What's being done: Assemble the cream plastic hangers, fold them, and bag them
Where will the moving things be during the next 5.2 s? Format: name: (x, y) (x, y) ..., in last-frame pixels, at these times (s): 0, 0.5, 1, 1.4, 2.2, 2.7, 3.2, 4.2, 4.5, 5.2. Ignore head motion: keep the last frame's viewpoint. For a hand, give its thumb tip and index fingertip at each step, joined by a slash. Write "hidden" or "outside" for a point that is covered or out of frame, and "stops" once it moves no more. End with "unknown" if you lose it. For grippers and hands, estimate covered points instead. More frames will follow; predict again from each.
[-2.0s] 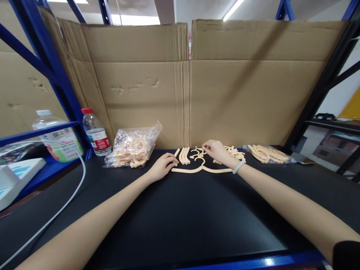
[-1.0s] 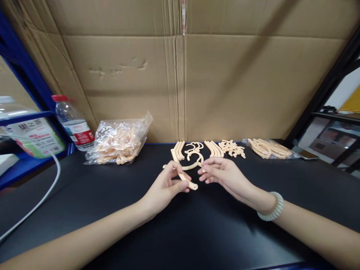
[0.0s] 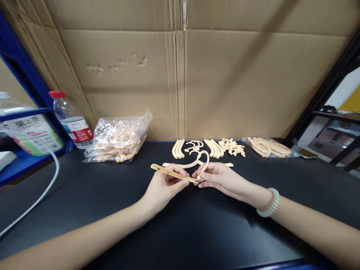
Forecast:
cream plastic hanger arm: (173, 174) (176, 176) (177, 181) (177, 183) (173, 173) (177, 170) (174, 169) stops
cream plastic hanger hook: (206, 159) (202, 160) (203, 161) (203, 162) (204, 163) (197, 162) (194, 160) (190, 160) (190, 160) (186, 167)
cream plastic hanger arm: (210, 147) (210, 147) (210, 147) (210, 147) (210, 147) (210, 147) (208, 144) (210, 143) (211, 144) (206, 162)
left hand: (192, 180)/(186, 179) (192, 183)/(187, 182) (192, 185)/(189, 187) (190, 184)/(190, 190) (190, 180)/(181, 171) (196, 182)/(186, 176) (195, 179)/(185, 175) (192, 179)/(183, 173) (192, 180)/(183, 174) (196, 183)/(185, 177)
right hand: (200, 175)/(198, 176) (199, 176)/(199, 178) (199, 177)/(201, 179) (197, 179)/(200, 180) (194, 177)/(197, 180) (198, 170)/(197, 171) (211, 154)/(206, 153) (215, 154)/(214, 144) (211, 161)/(211, 140) (198, 184)/(196, 174)

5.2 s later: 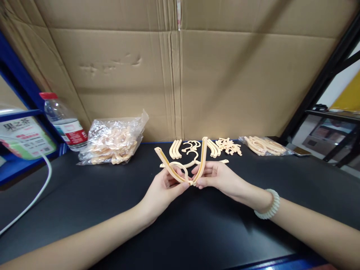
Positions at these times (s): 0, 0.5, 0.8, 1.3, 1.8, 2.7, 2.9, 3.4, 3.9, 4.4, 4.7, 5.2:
cream plastic hanger arm: (170, 170) (171, 171) (170, 172) (172, 171) (169, 169) (171, 160) (175, 167) stops
cream plastic hanger hook: (182, 167) (180, 171) (179, 172) (181, 171) (182, 166) (196, 139) (195, 152) (196, 155) stops
cream plastic hanger arm: (202, 162) (203, 162) (204, 163) (202, 164) (200, 161) (213, 159) (214, 164) stops
left hand: (193, 183)/(181, 178) (193, 186)/(183, 179) (193, 186)/(183, 178) (191, 187)/(182, 180) (191, 184)/(181, 178) (168, 158)/(163, 155) (168, 166)/(164, 165) (168, 169)/(168, 172) (167, 170)/(169, 172) (165, 168)/(169, 170) (165, 167)/(169, 170) (165, 166)/(168, 165)
right hand: (195, 185)/(193, 174) (195, 181)/(193, 174) (195, 182)/(192, 176) (193, 183)/(193, 179) (193, 183)/(192, 178) (220, 160)/(221, 157) (221, 163)/(224, 162) (221, 165)/(223, 165) (222, 165)/(223, 167) (224, 162)/(224, 165) stops

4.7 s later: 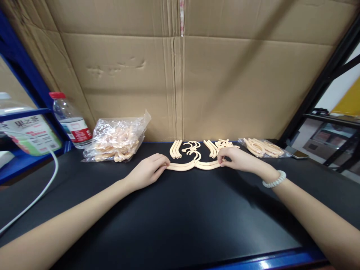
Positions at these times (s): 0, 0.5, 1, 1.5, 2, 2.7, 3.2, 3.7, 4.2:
left hand: (165, 166)/(169, 168) (165, 164)/(168, 164) (164, 163)/(168, 162) (164, 167)/(169, 165) (164, 167)/(169, 165) (164, 167)/(168, 165) (164, 167)/(169, 165) (164, 167)/(169, 165) (164, 159)/(168, 159)
right hand: (224, 162)/(221, 165) (223, 162)/(222, 164) (229, 162)/(226, 162) (224, 164)/(223, 164) (225, 164)/(223, 165) (226, 164)/(223, 165) (226, 164)/(224, 165) (225, 165)/(223, 165) (215, 154)/(215, 156)

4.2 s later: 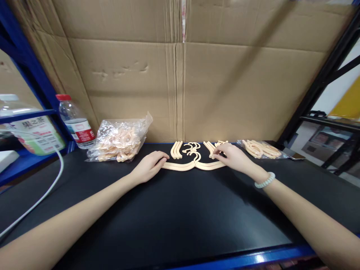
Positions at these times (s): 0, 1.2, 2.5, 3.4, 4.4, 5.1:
cream plastic hanger arm: (173, 150) (170, 148) (177, 161) (181, 165) (181, 169) (181, 169)
cream plastic hanger hook: (196, 144) (199, 137) (203, 153) (205, 154) (206, 156) (201, 161)
left hand: (165, 159)/(169, 160) (165, 154)/(171, 154) (181, 162)/(179, 160) (186, 169)/(183, 165) (190, 174)/(187, 174) (197, 177)/(189, 167)
right hand: (214, 155)/(214, 157) (201, 139)/(201, 143) (201, 170)/(209, 160) (200, 168)/(201, 170) (199, 168)/(204, 171) (196, 173)/(202, 178)

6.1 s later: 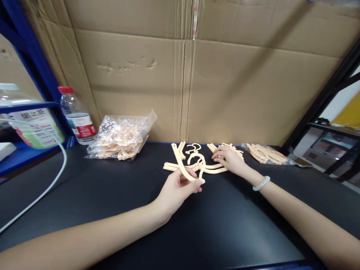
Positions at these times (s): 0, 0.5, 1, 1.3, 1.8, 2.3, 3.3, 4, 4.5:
cream plastic hanger arm: (182, 168) (180, 167) (181, 172) (181, 172) (183, 168) (185, 166) (177, 153) (182, 177) (182, 174)
cream plastic hanger hook: (201, 160) (197, 161) (188, 172) (189, 173) (192, 171) (197, 167) (201, 145) (204, 162) (204, 159)
cream plastic hanger arm: (213, 149) (214, 148) (214, 148) (216, 156) (212, 161) (209, 163) (218, 163) (218, 177) (216, 174)
left hand: (206, 181)/(196, 178) (203, 178)/(193, 175) (205, 180)/(195, 178) (204, 181)/(194, 178) (204, 182)/(197, 175) (204, 185)/(198, 175) (174, 151)/(172, 148) (173, 175)/(171, 175) (173, 173)/(174, 173)
right hand: (214, 157)/(212, 161) (221, 150)/(217, 152) (212, 166)/(209, 158) (206, 175)/(204, 169) (203, 178)/(200, 174) (204, 182)/(202, 179) (221, 166)/(221, 164) (225, 176)/(227, 175) (222, 172)/(224, 172)

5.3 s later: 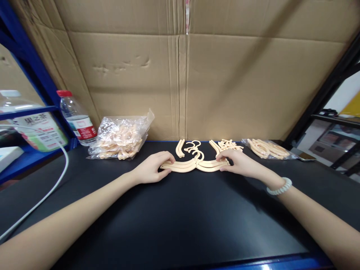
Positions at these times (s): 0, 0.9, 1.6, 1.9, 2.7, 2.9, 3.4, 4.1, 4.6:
cream plastic hanger arm: (177, 149) (177, 149) (177, 149) (177, 149) (177, 149) (177, 149) (178, 147) (170, 145) (179, 170)
cream plastic hanger hook: (197, 142) (197, 142) (197, 142) (197, 142) (197, 142) (197, 142) (196, 141) (209, 134) (208, 160)
left hand: (169, 169)/(174, 165) (169, 169)/(175, 165) (168, 169)/(175, 164) (168, 169)/(175, 163) (168, 157)/(169, 158) (171, 152)/(171, 152) (180, 144)/(178, 141) (174, 140)/(172, 138) (185, 162)/(190, 158)
right hand: (220, 167)/(218, 163) (221, 167)/(217, 162) (222, 166)/(217, 162) (223, 158)/(218, 159) (224, 154)/(218, 155) (217, 151)/(212, 151) (198, 142)/(197, 146) (213, 130)/(210, 132) (209, 152)/(205, 156)

